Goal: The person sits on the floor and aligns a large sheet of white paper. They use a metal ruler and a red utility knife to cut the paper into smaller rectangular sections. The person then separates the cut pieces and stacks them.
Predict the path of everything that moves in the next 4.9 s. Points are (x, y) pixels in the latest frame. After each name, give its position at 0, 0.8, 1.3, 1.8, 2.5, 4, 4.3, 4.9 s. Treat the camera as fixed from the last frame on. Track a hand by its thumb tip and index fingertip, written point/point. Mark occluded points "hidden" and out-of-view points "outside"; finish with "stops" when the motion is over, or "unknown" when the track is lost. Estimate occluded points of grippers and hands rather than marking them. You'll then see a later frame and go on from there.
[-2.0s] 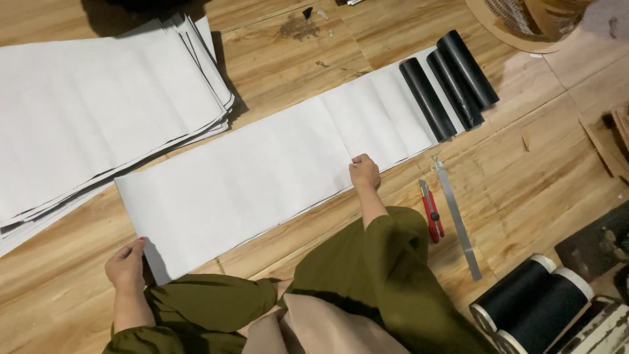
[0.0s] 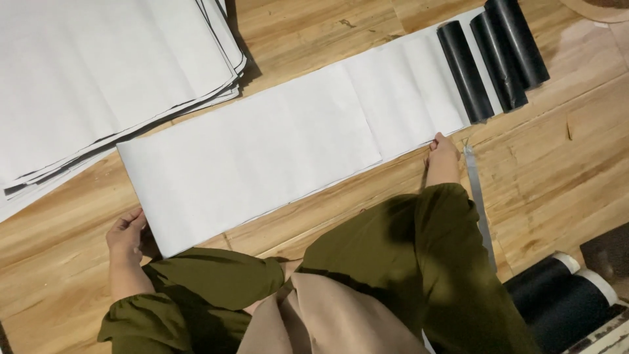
long white paper strips with black rolled ends: (418, 93) (419, 89) (404, 99) (393, 90) (360, 101) (405, 88) stops

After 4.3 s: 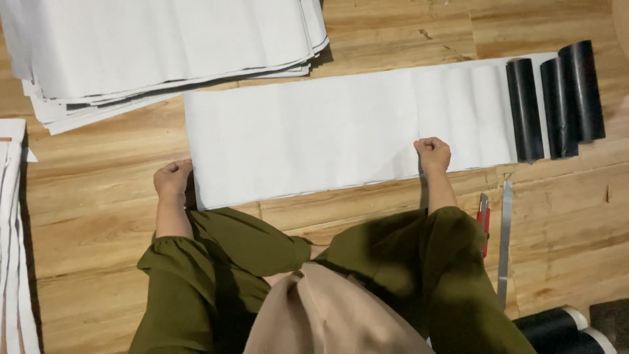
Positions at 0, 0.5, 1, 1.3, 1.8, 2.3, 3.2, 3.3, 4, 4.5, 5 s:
white rectangular paper sheet: (305, 137) (304, 137) (291, 135) (261, 139) (228, 150) (223, 150) (226, 157) (229, 159) (228, 153) stops
long white paper strips with black rolled ends: (472, 116) (472, 116) (464, 114) (441, 116) (413, 118) (406, 121) (415, 127) (415, 127) (414, 121) stops
left hand: (191, 163)/(189, 162) (194, 163)/(191, 162) (178, 161)/(175, 161) (143, 170)/(143, 173) (111, 182)/(110, 191) (109, 179)/(108, 188) (291, 196)/(277, 168) (293, 193)/(279, 166) (334, 174)/(342, 138) (329, 172)/(343, 133) (326, 171)/(343, 131)
right hand: (416, 145)/(420, 142) (417, 144)/(420, 142) (424, 146)/(446, 133) (401, 149)/(425, 129) (375, 157)/(397, 129) unknown

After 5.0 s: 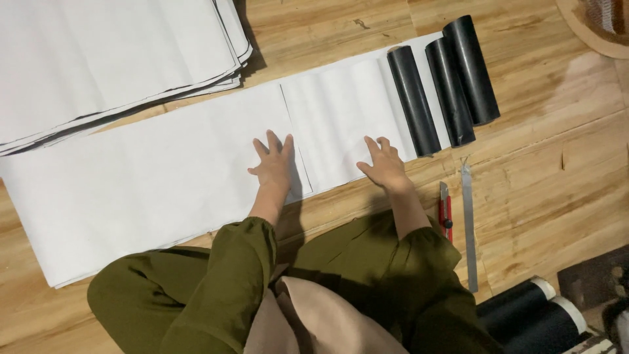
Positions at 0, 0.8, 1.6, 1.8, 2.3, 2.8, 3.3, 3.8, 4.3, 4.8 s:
long white paper strips with black rolled ends: (354, 120) (371, 116) (379, 110) (381, 112) (389, 123) (389, 123) (389, 123) (389, 123) (389, 123) (385, 110)
left hand: (276, 184)/(288, 140) (276, 181)/(289, 141) (269, 182)/(288, 136) (273, 183)/(288, 138) (287, 190)/(284, 148) (266, 191)/(254, 155) (278, 215)/(281, 182) (277, 202)/(287, 190) (277, 202)/(284, 191) (98, 193)/(57, 186)
right hand: (359, 163)/(369, 140) (432, 123)/(428, 100) (472, 115)/(503, 94) (454, 126)/(484, 105) (358, 221)/(335, 187) (318, 248)/(284, 238) (311, 244)/(281, 235) (300, 209)/(287, 198) (352, 193)/(321, 182) (306, 194)/(304, 166)

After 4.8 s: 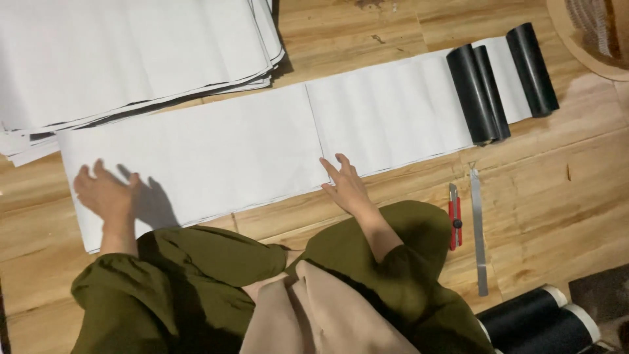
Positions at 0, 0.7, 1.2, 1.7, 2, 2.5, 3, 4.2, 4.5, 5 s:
white rectangular paper sheet: (199, 164) (196, 163) (152, 180) (148, 183) (148, 183) (147, 183) (149, 178) (155, 180) (159, 180) (166, 181)
long white paper strips with black rolled ends: (398, 112) (397, 114) (365, 129) (362, 124) stops
left hand: (137, 173)/(103, 164) (87, 206)/(80, 211) (36, 231)/(26, 238) (51, 210)/outside (163, 174)/(116, 150) (274, 180)/(275, 146) (271, 185)/(274, 148) (28, 222)/(21, 220) (25, 223)/(19, 222) (29, 221)/(25, 221)
right hand: (324, 184)/(322, 159) (322, 196)/(318, 166) (289, 213)/(284, 181) (466, 131)/(526, 108) (535, 121)/(615, 110) (457, 184)/(501, 161) (345, 162)/(354, 133) (271, 160)/(276, 164) (269, 160)/(276, 162) (278, 162)/(284, 162)

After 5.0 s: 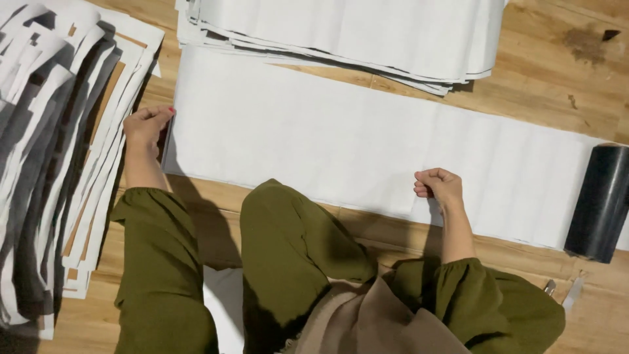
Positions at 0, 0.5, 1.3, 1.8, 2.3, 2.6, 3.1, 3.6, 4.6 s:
right hand: (415, 176)/(419, 178) (415, 177)/(420, 178) (415, 176)/(419, 178) (413, 176)/(418, 178) (415, 176)/(418, 178) (415, 174)/(419, 178) (416, 174)/(423, 178) (430, 144)/(442, 140) (428, 116)/(435, 107)

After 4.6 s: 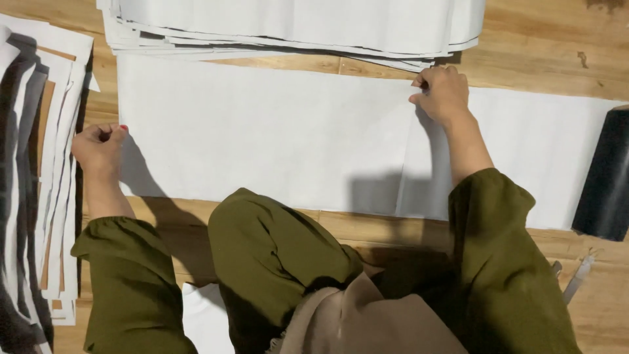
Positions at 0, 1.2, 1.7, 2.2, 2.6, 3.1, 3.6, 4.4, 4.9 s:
white rectangular paper sheet: (265, 136) (266, 133) (260, 137) (258, 140) (259, 137) (269, 155) (265, 145) (278, 144) (278, 142)
left hand: (122, 131)/(121, 133) (121, 130)/(120, 136) (120, 133)/(116, 138) (119, 137)/(117, 141) (122, 130)/(119, 139) (202, 101)/(164, 94) (382, 192)/(396, 159) (380, 186)/(377, 148) (123, 151)/(104, 142)
right hand: (409, 102)/(416, 91) (410, 98)/(420, 94) (390, 143)/(411, 120) (362, 174)/(384, 147) (363, 172)/(384, 147) (395, 222)/(424, 195) (548, 298)/(566, 296) (453, 215)/(452, 203) (406, 193)/(409, 197)

